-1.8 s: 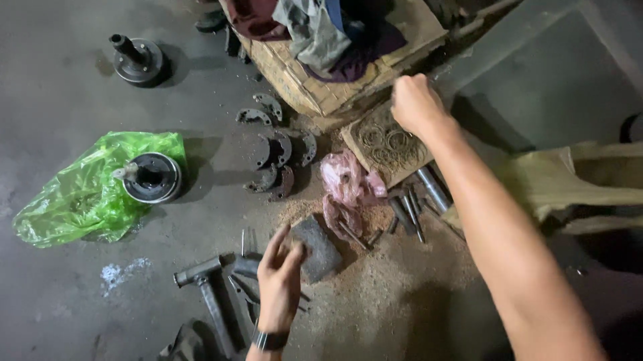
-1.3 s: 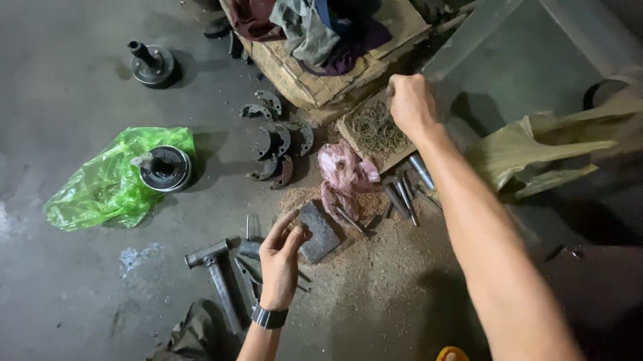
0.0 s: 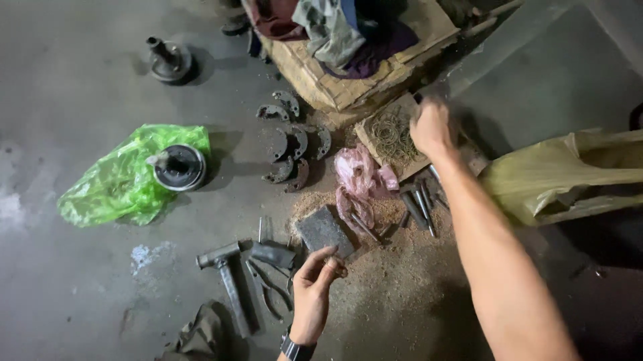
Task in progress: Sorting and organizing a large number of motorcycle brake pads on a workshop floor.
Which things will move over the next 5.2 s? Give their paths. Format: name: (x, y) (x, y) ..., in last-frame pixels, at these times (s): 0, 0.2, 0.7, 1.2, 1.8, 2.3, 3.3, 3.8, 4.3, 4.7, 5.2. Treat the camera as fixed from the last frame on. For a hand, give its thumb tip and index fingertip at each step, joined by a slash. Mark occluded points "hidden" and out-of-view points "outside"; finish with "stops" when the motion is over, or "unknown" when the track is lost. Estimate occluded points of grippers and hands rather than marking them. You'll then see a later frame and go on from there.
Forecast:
bundle of rubber bands: (334, 267) (333, 266) (338, 261) (367, 233) (342, 257) (337, 255) (321, 229) (339, 233) (326, 248) (324, 253) (327, 227)
left hand: (333, 263)/(336, 250) (331, 265)/(334, 252) (338, 259)/(340, 239) (382, 239)/(365, 202) (352, 256)/(345, 236) (349, 256)/(345, 240) (334, 234)/(324, 213) (347, 241)/(342, 219) (335, 250)/(330, 229) (334, 254)/(329, 235) (333, 227)/(332, 212)
right hand: (422, 122)/(422, 120) (441, 85)/(445, 83) (520, 37)/(507, 40) (393, 228)/(387, 223) (428, 161)/(438, 147) (443, 144)/(446, 143) (382, 194)/(380, 194) (359, 231)/(354, 226) (379, 147)/(377, 142) (390, 137)/(391, 135) (395, 153)/(394, 154)

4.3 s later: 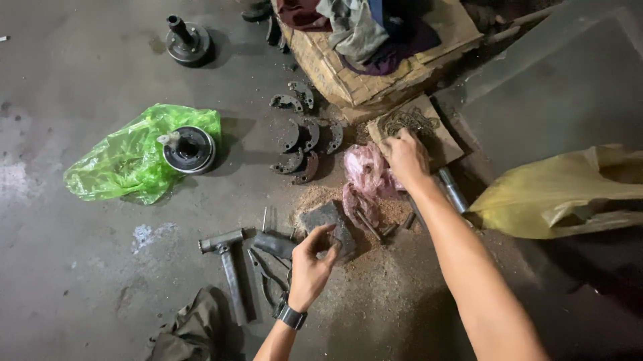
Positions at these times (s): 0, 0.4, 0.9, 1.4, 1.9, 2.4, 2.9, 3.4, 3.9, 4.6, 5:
bundle of rubber bands: (328, 244) (325, 248) (330, 222) (334, 233) (332, 246) (331, 243) (335, 233) (326, 231) (330, 240) (337, 240) (335, 244)
left hand: (336, 246)/(333, 225) (335, 250)/(331, 231) (336, 223)/(336, 208) (340, 232)/(337, 216) (341, 246)/(340, 231) (336, 243)/(332, 222) (345, 239)/(337, 217) (335, 237)/(330, 220) (338, 241)/(336, 227) (340, 245)/(338, 231) (341, 246)/(340, 232)
right hand: (387, 148)/(386, 142) (399, 138)/(400, 136) (404, 154)/(404, 155) (382, 206)/(378, 205) (408, 163)/(417, 161) (446, 136)/(443, 141) (351, 230)/(347, 227) (425, 157)/(428, 154) (436, 147)/(435, 149) (417, 152)/(421, 148) (439, 132)/(442, 131)

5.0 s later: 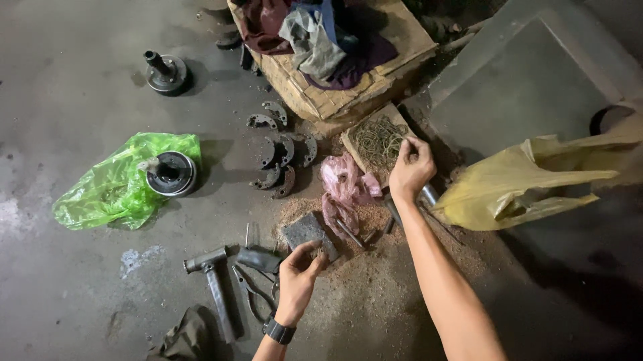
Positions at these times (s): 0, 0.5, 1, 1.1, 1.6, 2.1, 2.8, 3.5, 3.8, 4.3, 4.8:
bundle of rubber bands: (315, 255) (314, 254) (321, 237) (320, 243) (303, 241) (312, 243) (312, 250) stops
left hand: (321, 257)/(320, 243) (320, 256)/(319, 243) (322, 243)/(319, 221) (328, 249)/(324, 226) (311, 243)/(305, 224) (317, 247)/(315, 231) (317, 252)/(315, 238) stops
right hand: (405, 140)/(408, 138) (416, 137)/(419, 133) (334, 240)/(329, 235) (336, 237)/(331, 233) (386, 147)/(391, 144) (408, 144)/(414, 133) (396, 124)/(401, 119) (406, 125)/(406, 119) (377, 138)/(376, 129) (396, 126)/(392, 124) (394, 130)/(392, 126)

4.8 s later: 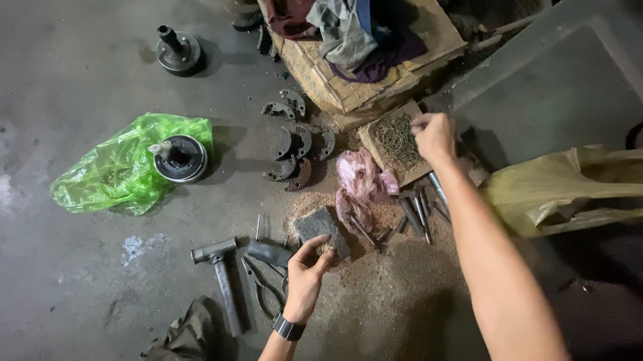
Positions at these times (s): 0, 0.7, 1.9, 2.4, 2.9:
bundle of rubber bands: (325, 249) (323, 254) (342, 229) (288, 265) (225, 306)
left hand: (331, 252)/(330, 238) (330, 257)/(329, 242) (352, 235)/(342, 202) (247, 278)/(242, 245) (244, 332)/(223, 255)
right hand: (413, 129)/(412, 124) (418, 115)/(417, 114) (359, 223)/(352, 209) (335, 251)/(332, 228) (258, 331)/(228, 277)

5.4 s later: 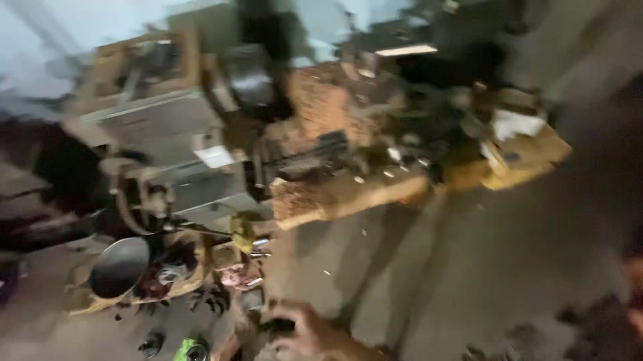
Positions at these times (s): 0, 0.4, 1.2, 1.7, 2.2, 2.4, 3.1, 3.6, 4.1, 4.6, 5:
dark olive cloth: (276, 327) (400, 277) outside (504, 309) (547, 271) (595, 266) outside (619, 319) (500, 291) (491, 299) (475, 287)
left hand: (258, 331)/(258, 318) (391, 278)/(387, 261) (407, 269)/(415, 271) (444, 286)/(437, 279) (499, 272)/(498, 263) (569, 247)/(564, 245) (569, 223)/(567, 213) (591, 267)/(584, 265) (516, 258)/(517, 257) (516, 299)/(519, 302) (496, 289)/(499, 289)
right hand: (272, 347)/(269, 322) (423, 301)/(422, 296) (567, 317)/(571, 326) (573, 336)/(606, 332) (553, 279)/(578, 269) (604, 303)/(641, 302) outside unknown

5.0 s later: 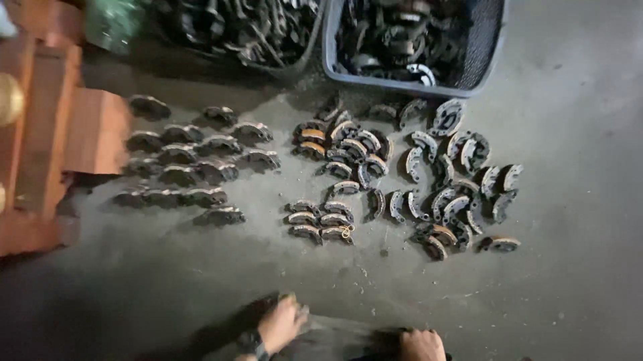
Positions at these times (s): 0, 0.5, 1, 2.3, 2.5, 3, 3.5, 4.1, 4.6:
bundle of rubber bands: hidden hidden hidden (316, 280) (312, 294) (296, 261) (240, 249) (240, 255) (237, 255)
dark olive cloth: (347, 339) (340, 339) (348, 341) outside stops
left hand: (306, 311)/(298, 302) (332, 344)/(329, 336) (328, 340)/(326, 334) (314, 283)/(330, 251) (309, 288)/(333, 267) (315, 266)/(317, 248) (251, 250)/(245, 235) (254, 256)/(243, 245) (323, 270)/(322, 256)
right hand: (404, 339)/(407, 336) (386, 340)/(391, 341) (359, 348)/(355, 332) (333, 298)/(332, 253) (327, 302)/(327, 259) (329, 260)/(332, 256) (323, 284)/(333, 276) (365, 254)/(367, 253) (358, 238)/(354, 229)

